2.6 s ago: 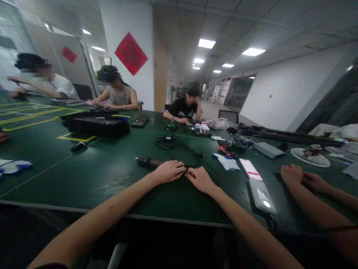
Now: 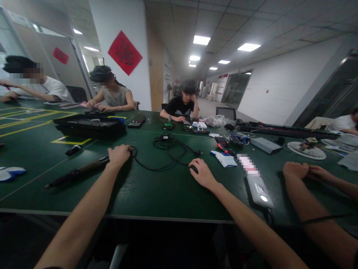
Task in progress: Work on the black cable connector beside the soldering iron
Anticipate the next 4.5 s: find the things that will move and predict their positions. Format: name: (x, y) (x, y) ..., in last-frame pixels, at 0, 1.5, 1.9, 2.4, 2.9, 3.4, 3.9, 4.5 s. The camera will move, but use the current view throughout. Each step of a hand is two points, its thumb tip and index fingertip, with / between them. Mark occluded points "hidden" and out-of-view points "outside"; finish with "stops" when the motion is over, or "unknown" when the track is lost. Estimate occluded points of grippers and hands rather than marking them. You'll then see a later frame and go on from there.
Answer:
black and brown soldering iron: (91, 167) (149, 162) (148, 163) (156, 165) stops
black power cable with connector: (171, 152) (179, 148) stops
left hand: (130, 152)/(131, 150) (173, 167)/(177, 163) (170, 168)/(172, 164) (179, 173)/(181, 169) stops
right hand: (192, 169)/(189, 166) (191, 172)/(191, 171) (186, 175)/(186, 174) stops

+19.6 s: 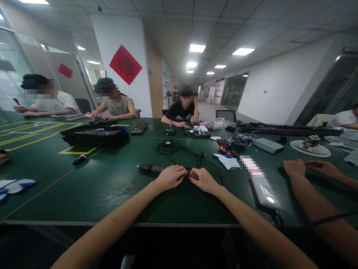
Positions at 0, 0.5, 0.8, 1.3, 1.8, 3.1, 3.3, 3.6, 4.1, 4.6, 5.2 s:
black and brown soldering iron: (161, 171) (161, 171) (161, 170) (161, 171) (161, 171) (121, 171) (88, 178) (70, 185) (106, 178) (140, 171) (159, 172)
black power cable with connector: (184, 153) (185, 154) (185, 153) (184, 153) (184, 153) (178, 156) (173, 155) (169, 154) (173, 155) (179, 156) (183, 154)
left hand: (185, 178)/(187, 175) (185, 177)/(186, 175) (185, 177)/(186, 175) (186, 177)/(186, 174) (185, 178)/(187, 175) (151, 159)/(151, 159) (124, 157)/(121, 158) (108, 157)/(102, 159) unknown
right hand: (190, 178)/(191, 178) (190, 178)/(191, 178) (191, 179)/(191, 178) (191, 178)/(191, 178) (191, 179)/(191, 178) (196, 171)/(194, 169) (195, 172)/(193, 169) (195, 173)/(193, 170) (195, 173)/(193, 171) (192, 175)/(190, 175) (190, 186)/(193, 186)

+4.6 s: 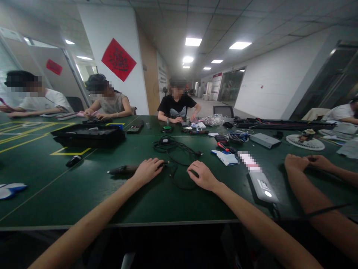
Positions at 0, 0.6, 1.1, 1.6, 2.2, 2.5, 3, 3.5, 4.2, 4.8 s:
black and brown soldering iron: (137, 170) (156, 170) stops
left hand: (162, 168)/(164, 162) (179, 175)/(182, 169) (179, 174)/(181, 171) (181, 174)/(181, 171) (181, 174)/(183, 171) (181, 174)/(186, 169) (181, 174)/(188, 167) stops
right hand: (190, 172)/(188, 172) (188, 183)/(192, 183) (187, 179)/(187, 178) (188, 176)/(187, 175) (187, 175)/(187, 175) (186, 174)/(187, 174) stops

